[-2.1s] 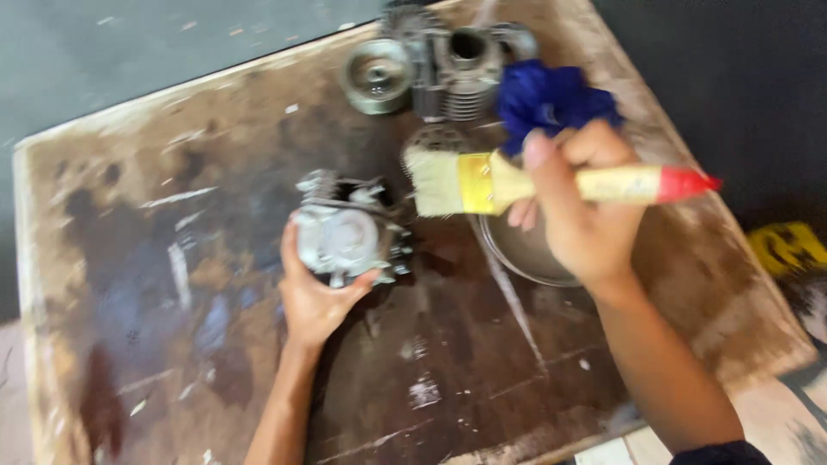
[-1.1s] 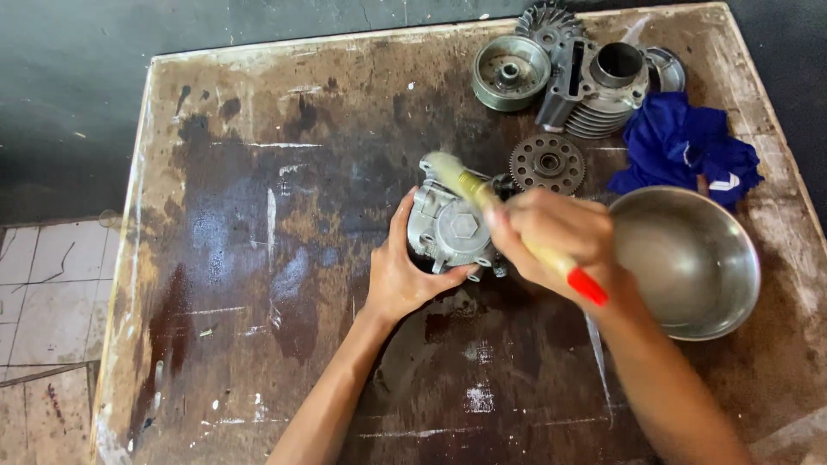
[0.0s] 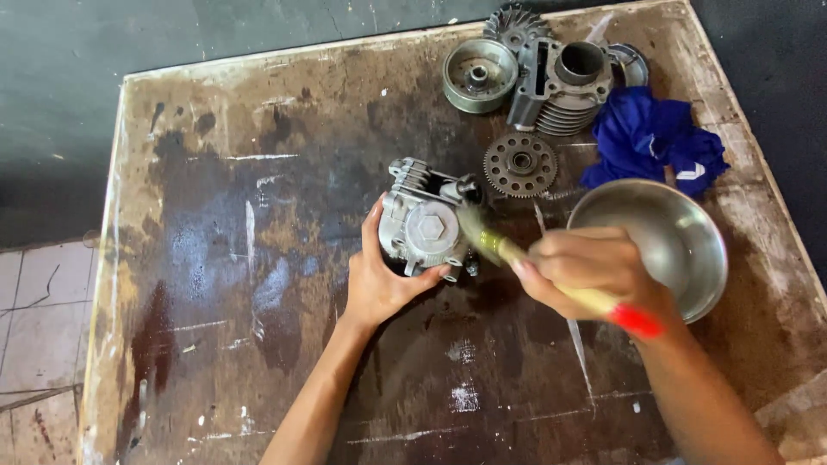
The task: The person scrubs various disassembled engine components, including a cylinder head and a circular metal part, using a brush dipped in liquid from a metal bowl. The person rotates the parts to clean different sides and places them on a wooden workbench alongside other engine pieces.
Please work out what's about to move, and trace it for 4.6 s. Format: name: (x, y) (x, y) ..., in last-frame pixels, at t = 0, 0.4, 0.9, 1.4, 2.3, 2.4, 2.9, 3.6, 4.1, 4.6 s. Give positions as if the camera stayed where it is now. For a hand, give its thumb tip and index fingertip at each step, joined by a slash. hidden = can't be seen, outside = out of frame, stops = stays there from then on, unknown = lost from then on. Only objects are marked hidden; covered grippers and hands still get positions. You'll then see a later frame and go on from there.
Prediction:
yellow paintbrush with red tip: (549, 275) (536, 314) (559, 282) (568, 224) (542, 255) (538, 305) (563, 275) (565, 276) (536, 267) (558, 291)
right hand: (523, 266)/(552, 288) (501, 311)/(531, 326) (531, 276)/(557, 295) (547, 197)/(559, 220) (525, 262)/(557, 286) (499, 293)/(545, 315) (517, 250)/(540, 274) (531, 260)/(560, 281) (512, 265)/(540, 286) (525, 281)/(558, 305)

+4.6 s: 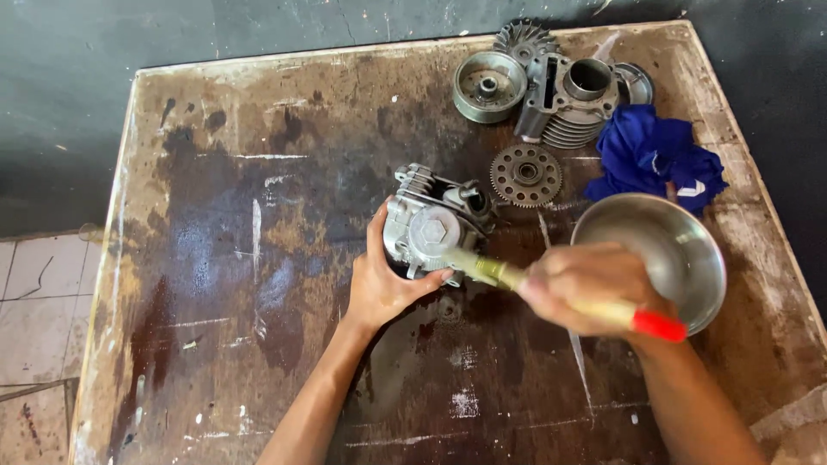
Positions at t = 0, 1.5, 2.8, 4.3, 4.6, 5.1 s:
yellow paintbrush with red tip: (562, 293) (475, 242) (578, 238) (539, 243) (546, 245) (737, 238)
silver engine cylinder head: (437, 223) (436, 220) (440, 220) (429, 217) (426, 222) (421, 231)
left hand: (445, 272)/(383, 199) (453, 274)/(395, 196) (455, 271)/(396, 192) (377, 211)/(387, 202) (373, 215)/(376, 201) (368, 229)/(365, 200)
right hand: (531, 282)/(562, 307) (441, 244)/(486, 254) (574, 220)/(581, 237) (531, 229)/(540, 242) (538, 226)/(544, 239) (713, 201)/(723, 242)

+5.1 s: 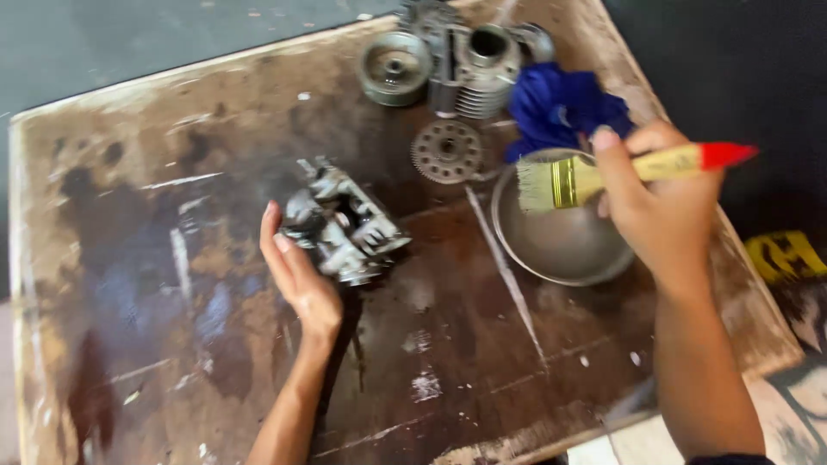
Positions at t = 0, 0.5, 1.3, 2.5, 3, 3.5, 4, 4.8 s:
yellow paintbrush with red tip: (627, 171) (652, 166) (403, 206) (412, 165) (401, 195) (414, 170) (391, 204) (386, 206)
left hand: (279, 238)/(274, 207) (301, 239)/(285, 213) (359, 266)/(290, 203) (379, 280)/(294, 195) stops
right hand: (601, 140)/(616, 178) (642, 133)/(643, 162) (369, 187)/(391, 208) (377, 146)/(394, 173) (368, 183)/(398, 206) (380, 149)/(403, 176) (357, 189)/(388, 211) (349, 183)/(382, 214)

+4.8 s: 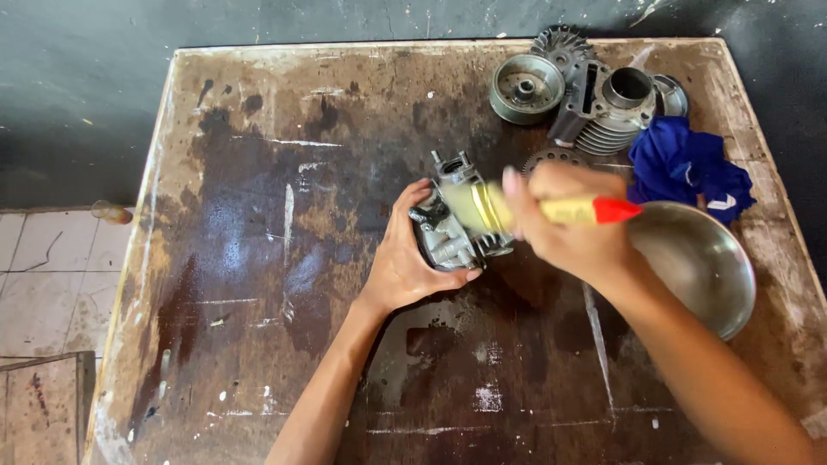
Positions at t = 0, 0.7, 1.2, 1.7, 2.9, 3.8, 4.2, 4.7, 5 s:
yellow paintbrush with red tip: (532, 209) (544, 188) (514, 266) (517, 270) (595, 292) (524, 246) (512, 232) (373, 170) (356, 148)
silver engine cylinder head: (459, 216) (460, 219) (458, 218) (459, 220) (455, 219) (451, 221) (431, 207) (298, 158) (283, 137)
left hand: (473, 277)/(422, 184) (475, 278)/(424, 188) (475, 281)/(424, 188) (475, 286)/(424, 183) (467, 288)/(417, 178) (451, 289)/(422, 190) (440, 259)/(406, 182) (304, 164)/(259, 116) (298, 127)/(244, 79)
right hand: (506, 179)/(525, 215) (517, 156)/(532, 189) (495, 250)/(518, 270) (500, 255)/(521, 280) (573, 260)/(562, 285) (474, 213)/(502, 235) (466, 197)/(495, 230) (332, 140)/(349, 164) (321, 119)/(323, 136)

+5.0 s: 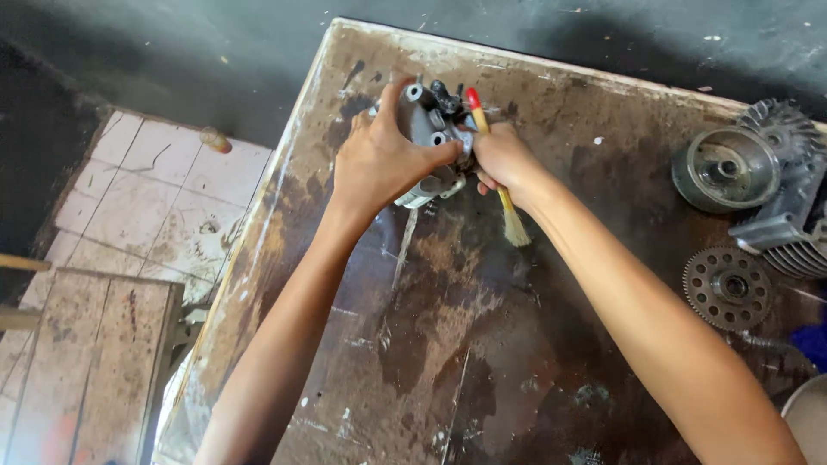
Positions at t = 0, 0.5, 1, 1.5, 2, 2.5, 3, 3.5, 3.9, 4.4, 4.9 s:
yellow paintbrush with red tip: (496, 171) (513, 171) (758, 154) (763, 118) (735, 174) (695, 347) outside outside outside (731, 394) (688, 390)
silver engine cylinder head: (424, 145) (441, 145) (413, 141) stops
round metal flywheel rotor: (726, 169) (726, 169) (726, 169) (695, 144) (666, 194) (610, 342) (611, 345) (629, 361) (625, 359) (616, 350) (627, 347)
left hand: (456, 149)/(406, 76) (477, 161)/(443, 86) (629, 153)/(618, 117) (667, 131)/(642, 148) (647, 178)/(635, 168) (594, 319)/(586, 287) (588, 326)/(565, 304) (629, 357)/(617, 303) (613, 403)/(608, 361) (612, 407)/(583, 318) (619, 403)/(596, 317)
right hand: (466, 128)/(463, 147) (481, 154)/(495, 165) (720, 148)/(727, 159) (757, 131)/(750, 129) (720, 186)/(725, 177) (654, 340)/(658, 333) outside outside outside (757, 373)/(735, 389) (690, 370)/(686, 395)

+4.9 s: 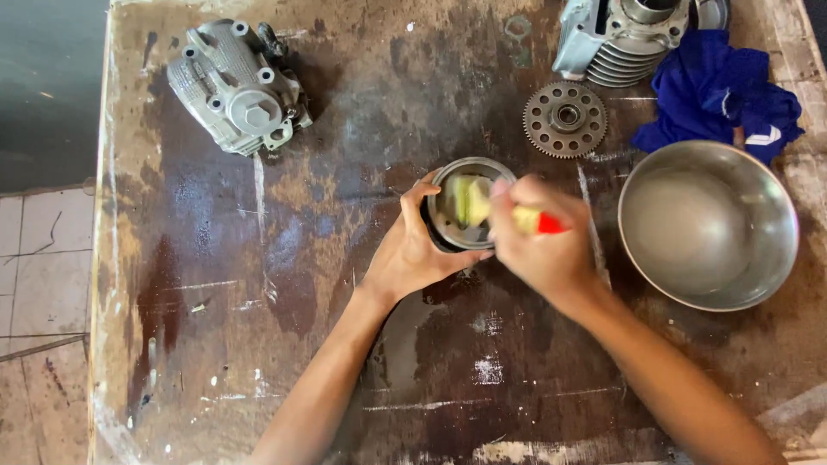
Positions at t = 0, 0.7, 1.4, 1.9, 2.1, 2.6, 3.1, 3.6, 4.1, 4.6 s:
yellow paintbrush with red tip: (501, 212) (537, 206) (546, 212) (530, 200) (550, 194) (534, 202) (522, 187) (492, 226) (563, 173) (564, 194)
left hand: (483, 257)/(436, 187) (481, 257)/(450, 217) (475, 257)/(464, 198) (482, 258)/(459, 209) (478, 258)/(443, 228) (479, 256)/(440, 220) (482, 257)/(442, 203) (480, 255)/(453, 189) (482, 255)/(444, 225) (481, 255)/(445, 225)
right hand: (495, 193)/(504, 218) (535, 184)/(549, 214) (536, 180)/(544, 209) (526, 179)/(537, 207) (535, 173)/(543, 199) (530, 164)/(539, 190) (511, 168)/(512, 196) (487, 194)/(499, 219) (550, 150)/(550, 179) (550, 160)/(558, 197)

